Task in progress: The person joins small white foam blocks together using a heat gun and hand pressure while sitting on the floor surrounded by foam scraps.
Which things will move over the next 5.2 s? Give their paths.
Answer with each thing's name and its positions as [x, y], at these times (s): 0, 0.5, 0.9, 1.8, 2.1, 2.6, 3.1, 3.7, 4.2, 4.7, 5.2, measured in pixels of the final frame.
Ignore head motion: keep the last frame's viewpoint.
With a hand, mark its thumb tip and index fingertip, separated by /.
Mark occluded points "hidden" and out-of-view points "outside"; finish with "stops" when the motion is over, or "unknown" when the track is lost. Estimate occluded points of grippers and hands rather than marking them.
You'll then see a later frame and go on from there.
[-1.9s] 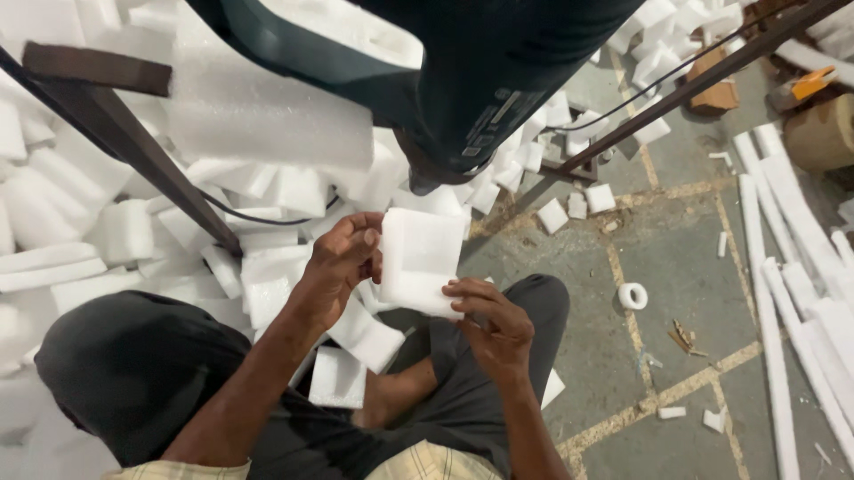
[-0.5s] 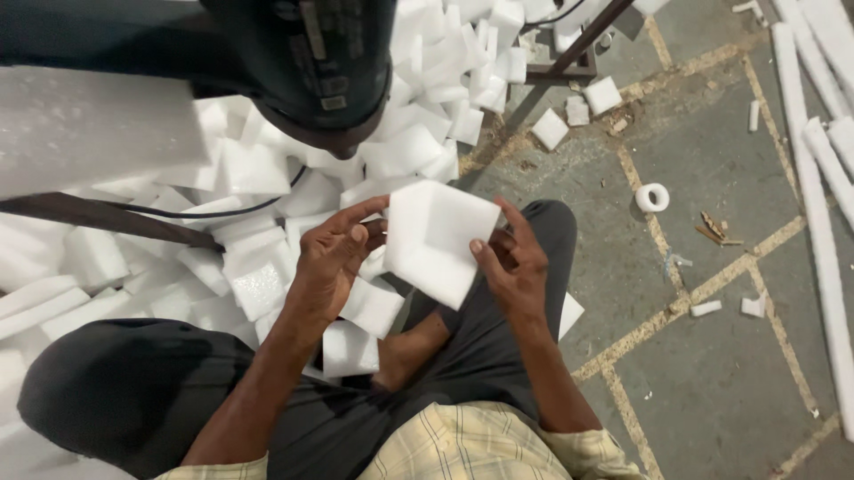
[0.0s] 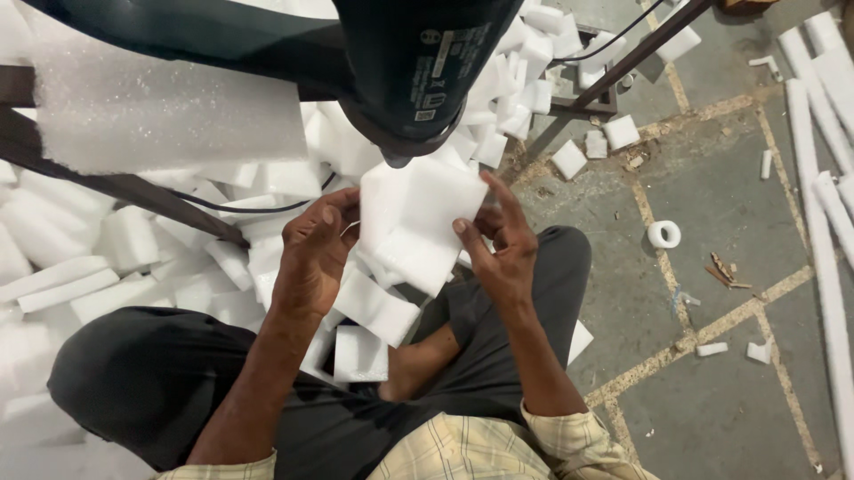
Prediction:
white foam corner piece: [420, 224] [398, 278] [506, 236] hidden hidden hidden hidden hidden hidden hidden hidden
L-shaped white foam piece: hidden hidden hidden [439, 252] [436, 243] [429, 217] [448, 193] [452, 197] [507, 233] [481, 233] [450, 257]
flat white foam square: hidden hidden hidden hidden hidden hidden hidden [396, 216] [461, 234] [414, 222] [354, 250]
left hand: [329, 214]/[363, 194] [327, 203]/[338, 207] [289, 190]/[311, 198] [403, 313]/[404, 287] [323, 304]/[299, 263] [236, 236]/[244, 227] [384, 303]/[381, 307] [393, 256]/[390, 235] [449, 262]/[438, 239] [395, 239]/[380, 211] [354, 275]/[335, 239]
right hand: [455, 223]/[485, 174] [437, 268]/[446, 226] [542, 146]/[530, 129] [472, 255]/[462, 247] [467, 251]/[455, 240] [444, 239]/[439, 223] [442, 227]/[445, 215] [448, 227]/[451, 215] [487, 241]/[502, 233] [472, 249]/[490, 224] [451, 274]/[484, 218]

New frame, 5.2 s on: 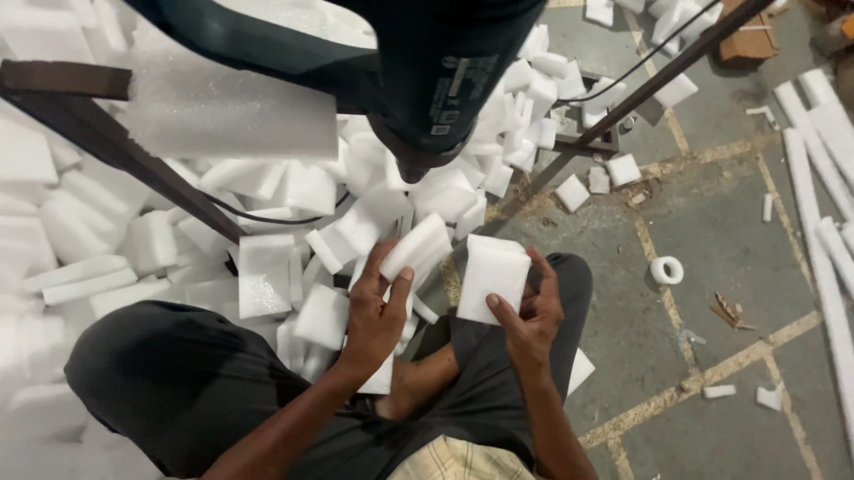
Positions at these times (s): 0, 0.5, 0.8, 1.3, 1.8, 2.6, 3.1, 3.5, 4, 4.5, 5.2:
L-shaped white foam piece: [492, 279] [515, 313] [533, 306] [503, 310] [499, 311] [482, 298] [485, 247] [491, 211] [475, 259] [489, 246] [496, 240]
flat white foam square: [416, 251] [479, 296] [455, 288] [473, 291] [470, 295] [449, 287] [447, 234] [456, 204] [446, 252] [448, 235] hidden
left hand: [412, 270]/[402, 239] [492, 353]/[484, 283] [470, 313]/[452, 273] [482, 326]/[477, 274] [468, 315]/[467, 263] [444, 300]/[447, 245] [401, 224]/[439, 190] [424, 157]/[457, 127] [429, 250]/[447, 210] [387, 229]/[425, 181] [542, 259]/[556, 239]
right hand: [491, 294]/[529, 252] [525, 322]/[537, 279] [538, 316]/[556, 277] [508, 322]/[531, 276] [512, 309]/[528, 271] [492, 292]/[506, 262] [498, 242]/[509, 209] [514, 183]/[531, 154] [498, 249]/[494, 230] [516, 237]/[516, 212] [463, 236]/[464, 216]

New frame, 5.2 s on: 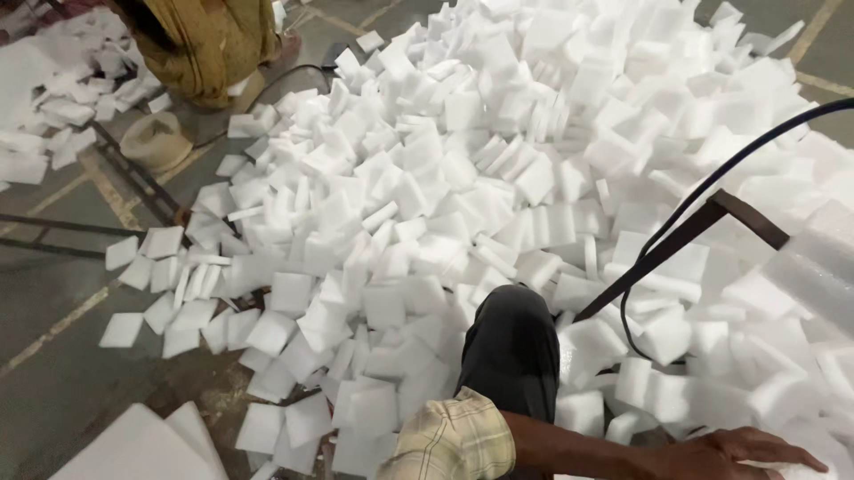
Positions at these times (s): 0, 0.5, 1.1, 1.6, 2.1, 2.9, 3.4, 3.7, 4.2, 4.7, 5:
L-shaped white foam piece: [719, 410] [719, 413] [745, 437] [756, 425] [743, 392] [742, 394] [758, 397] [742, 397] [696, 419] outside hidden
flat white foam square: hidden hidden [681, 390] [693, 382] [687, 354] [696, 363] [703, 355] [694, 353] [661, 388] [844, 417] hidden
left hand: [766, 474]/[799, 464] [694, 387]/[708, 370] [675, 447]/[706, 348] [679, 432]/[710, 340] [673, 401]/[719, 343] [674, 373]/[705, 354] [661, 352]/[685, 360] [661, 365]/[672, 361] [656, 410]/[646, 404] [604, 406]/[591, 381] [592, 406]/[583, 381]
right hand: [677, 383]/[686, 366] [692, 407]/[704, 395] outside/[798, 465] [770, 444]/[809, 416] [768, 400]/[805, 372] [769, 400]/[810, 383] [745, 435]/[749, 440] [734, 435]/[742, 444] [701, 477]/[717, 468] outside [781, 475]/[813, 461]

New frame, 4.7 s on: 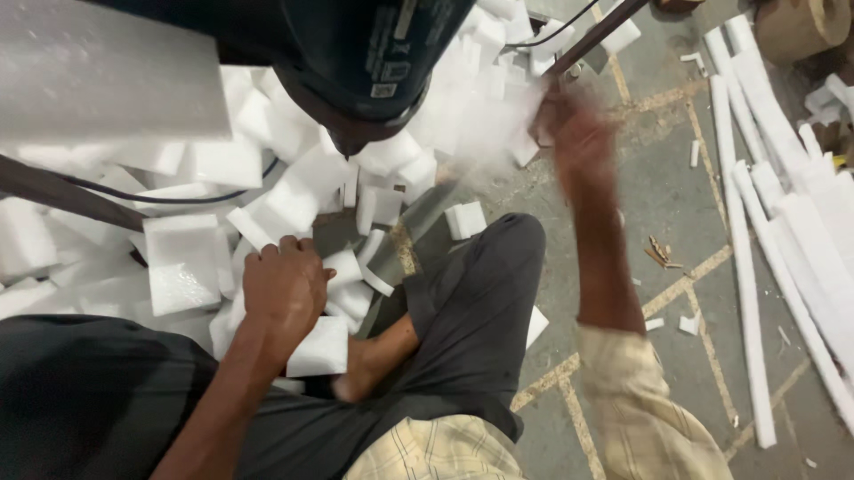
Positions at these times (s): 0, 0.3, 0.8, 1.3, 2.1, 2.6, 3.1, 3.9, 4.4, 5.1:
L-shaped white foam piece: [464, 220] [464, 220] [420, 246] [376, 272] [422, 204] [421, 281] [385, 297] [396, 288] [415, 232] [453, 239]
flat white foam square: hidden hidden hidden hidden hidden hidden hidden hidden [343, 234] [380, 244]
left hand: [331, 270]/[305, 259] [326, 274]/[303, 261] [311, 269]/[314, 265] [340, 307]/[345, 299] [358, 288]/[350, 278] [379, 317]/[371, 307] [338, 293]/[338, 287] [371, 265]/[356, 249] [330, 230]/[321, 216] [369, 260]/[355, 239]
right hand: [578, 125]/[567, 103] [465, 175]/[474, 148] [405, 249]/[408, 230] [380, 255]/[374, 236] [440, 193]/[433, 194] [389, 257]/[392, 251] [385, 261]/[389, 249] [419, 250]/[406, 234] [456, 229]/[449, 195] [489, 243]/[492, 244]

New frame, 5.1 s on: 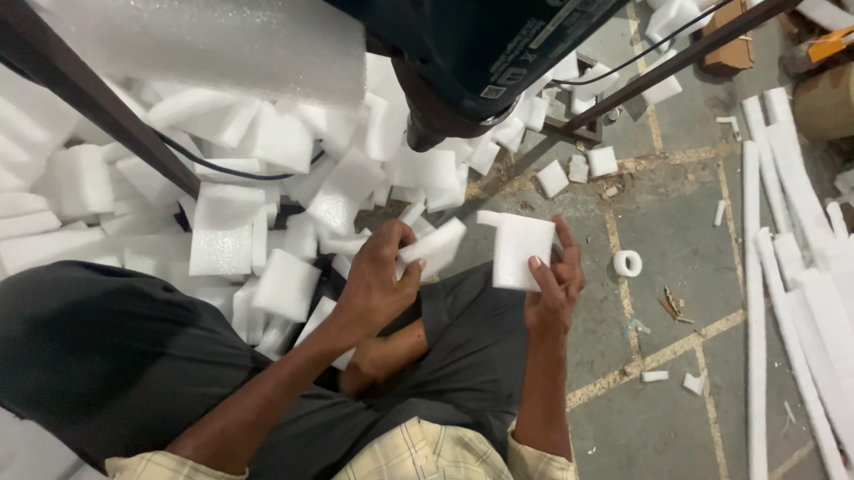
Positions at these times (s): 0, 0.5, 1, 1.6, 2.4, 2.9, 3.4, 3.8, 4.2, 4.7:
L-shaped white foam piece: [522, 252] [493, 275] [490, 275] [476, 266] [459, 215] [443, 170] [441, 230] [466, 253] [468, 248] [454, 215]
flat white foam square: [432, 249] [453, 266] [453, 266] [437, 260] [417, 208] [411, 151] [411, 225] [418, 249] [418, 244] [397, 210]
left hand: [419, 263]/[410, 241] [458, 303]/[446, 280] [459, 302]/[448, 230] [442, 299]/[434, 223] [348, 219]/[396, 159] [367, 150]/[397, 98] [401, 231]/[404, 179] [435, 236]/[411, 189] [447, 292]/[423, 189] [430, 265]/[388, 161]
right hand: [533, 264]/[537, 266] [506, 274]/[520, 233] [504, 261]/[509, 240] [499, 248]/[497, 234] [490, 196]/[482, 174] [480, 136]/[471, 146] [462, 212]/[452, 198] [488, 252]/[491, 224] [500, 267]/[503, 223] [465, 226]/[480, 176]

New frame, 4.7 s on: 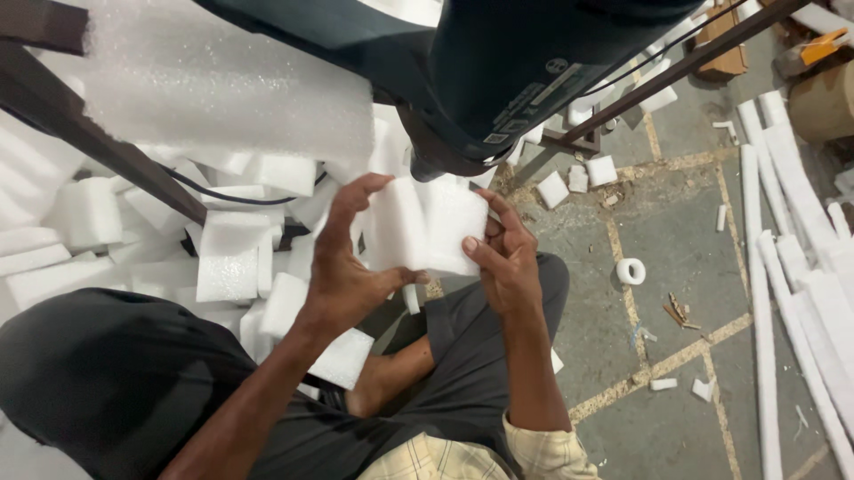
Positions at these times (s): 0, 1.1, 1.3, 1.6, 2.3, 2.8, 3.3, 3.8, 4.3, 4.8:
L-shaped white foam piece: [454, 231] [426, 219] [416, 215] [436, 206] [439, 229] [525, 268] hidden hidden hidden hidden
flat white foam square: [396, 228] [382, 212] [369, 209] [388, 198] [406, 219] [490, 268] hidden hidden hidden hidden
small white foam block: hidden hidden hidden hidden hidden hidden [418, 270] [420, 279] [447, 286] [412, 307]
left hand: [431, 282]/[386, 182] [354, 223]/[380, 184] [375, 226]/[368, 194] [392, 249]/[381, 223] [392, 258]/[391, 242] [353, 217]/[359, 216] [353, 211]/[361, 214] [360, 213]/[368, 219] [371, 220]/[378, 227] [377, 223]/[384, 229]
right hand: [465, 241]/[478, 190] [440, 226]/[458, 185] [429, 224]/[450, 183] [436, 243]/[439, 241] [455, 270]/[466, 266] [545, 221]/[539, 205] [425, 275]/[423, 234] [430, 278]/[426, 254] [461, 278]/[458, 265] [424, 305]/[428, 289]

